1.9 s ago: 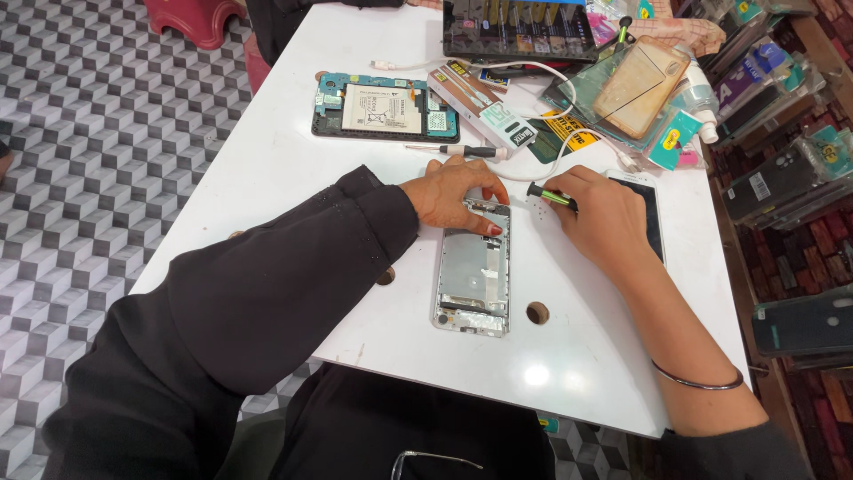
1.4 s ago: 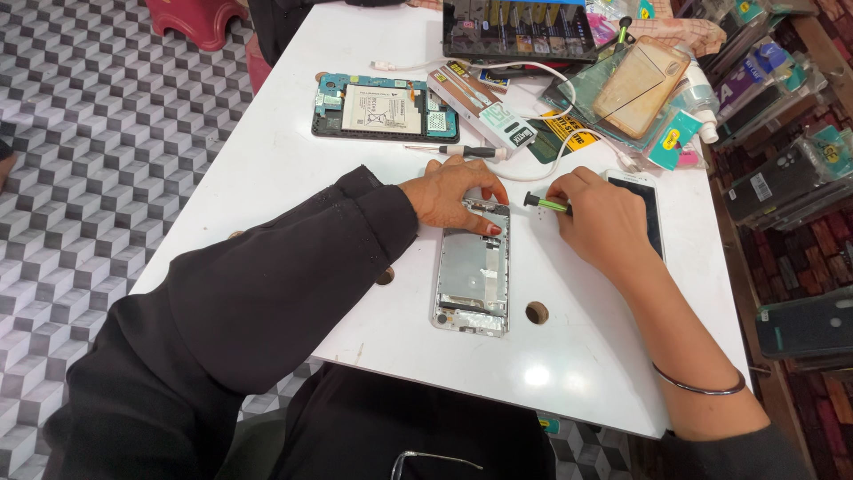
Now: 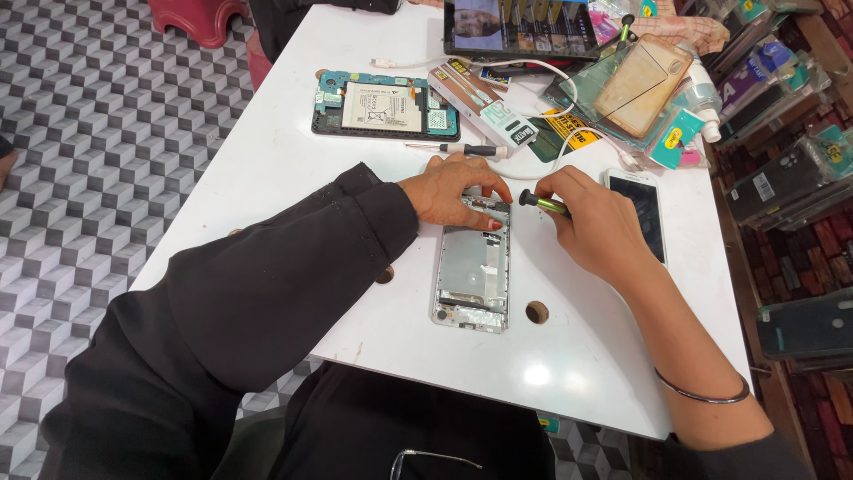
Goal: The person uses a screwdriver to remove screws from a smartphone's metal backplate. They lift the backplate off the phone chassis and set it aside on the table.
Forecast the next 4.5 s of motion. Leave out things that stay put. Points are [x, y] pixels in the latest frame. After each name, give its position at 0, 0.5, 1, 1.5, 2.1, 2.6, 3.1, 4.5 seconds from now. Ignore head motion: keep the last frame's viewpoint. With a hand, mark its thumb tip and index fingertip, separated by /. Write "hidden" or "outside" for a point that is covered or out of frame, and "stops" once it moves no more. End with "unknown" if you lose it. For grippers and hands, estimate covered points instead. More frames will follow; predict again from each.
green and black screwdriver: [548, 205] [538, 212] [535, 216] [530, 219] [529, 220] [526, 220] [516, 236] [518, 253]
right hand: [555, 212]/[544, 194] [541, 220]/[532, 204] [538, 229]/[526, 209] [535, 231]/[523, 211] [534, 233]/[522, 213] [521, 232]/[517, 217] [509, 248]/[506, 238] [524, 268]/[503, 255]

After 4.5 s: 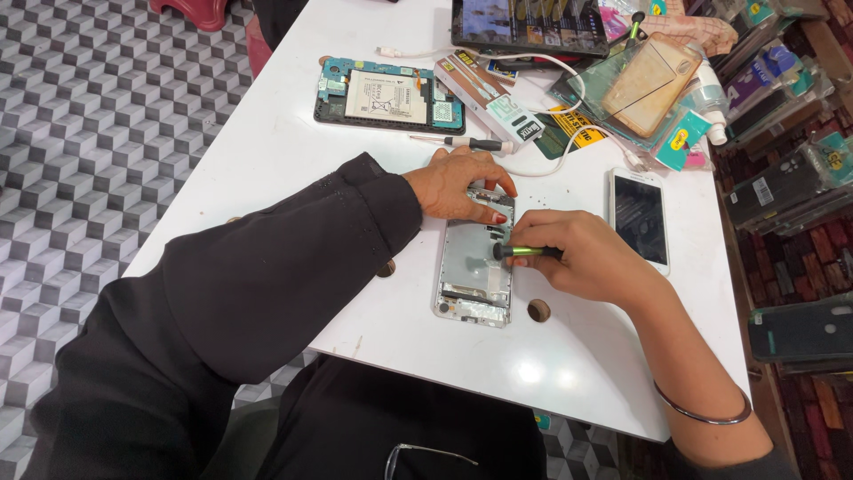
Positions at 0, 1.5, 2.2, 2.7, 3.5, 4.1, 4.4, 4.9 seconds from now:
green and black screwdriver: [525, 251] [526, 240] [564, 199] [548, 206] [540, 203] [531, 199] stops
right hand: [531, 266]/[510, 252] [518, 250]/[516, 243] [564, 193]/[610, 143] [541, 209]/[583, 171] [525, 215]/[565, 162] [518, 230]/[552, 161] stops

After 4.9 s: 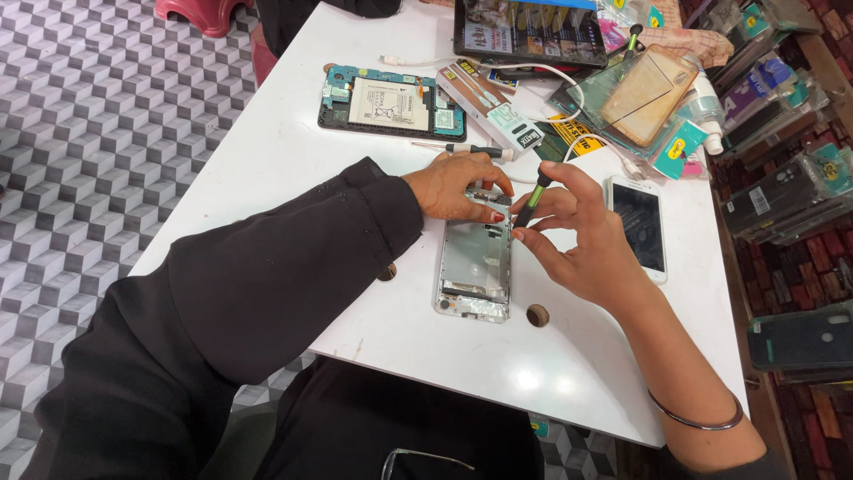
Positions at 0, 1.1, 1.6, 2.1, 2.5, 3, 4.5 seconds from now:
green and black screwdriver: [532, 204] [538, 201] [536, 203] [539, 198] [539, 198] [541, 196] [552, 202]
left hand: [498, 226]/[507, 198] [511, 82]/outside [532, 64]/outside [516, 75]/outside [520, 73]/outside [519, 71]/outside [497, 246]/[498, 213]
right hand: [519, 234]/[550, 167] [525, 229]/[556, 166] [523, 225]/[547, 171] [524, 224]/[553, 165] [526, 223]/[555, 164] [526, 220]/[554, 162] [535, 224]/[577, 161]

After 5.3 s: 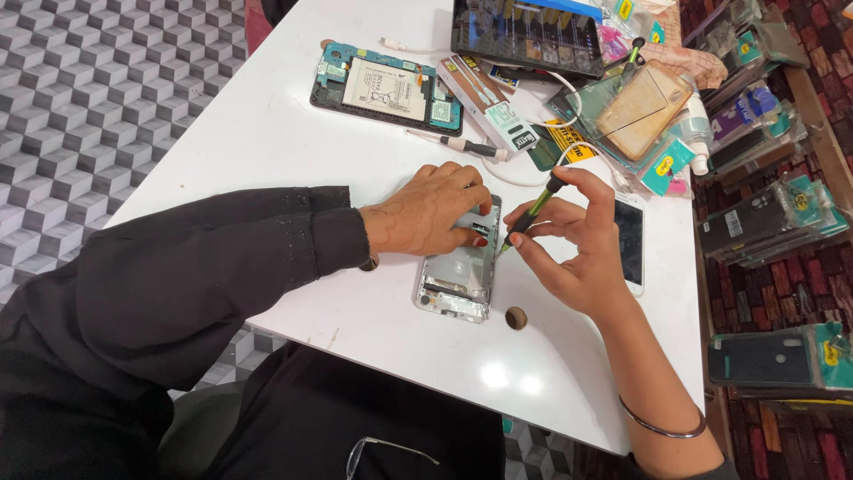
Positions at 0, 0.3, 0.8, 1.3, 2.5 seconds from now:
green and black screwdriver: [532, 213] [530, 220] [540, 223] stops
left hand: [476, 248]/[482, 216] [475, 247]/[482, 218] [477, 248]/[498, 238] [502, 273]/[495, 255] [500, 270]/[498, 262]
right hand: [516, 234]/[559, 171] [530, 236]/[558, 186] [536, 235]/[579, 201] [545, 230]/[584, 215] [548, 232]/[593, 214]

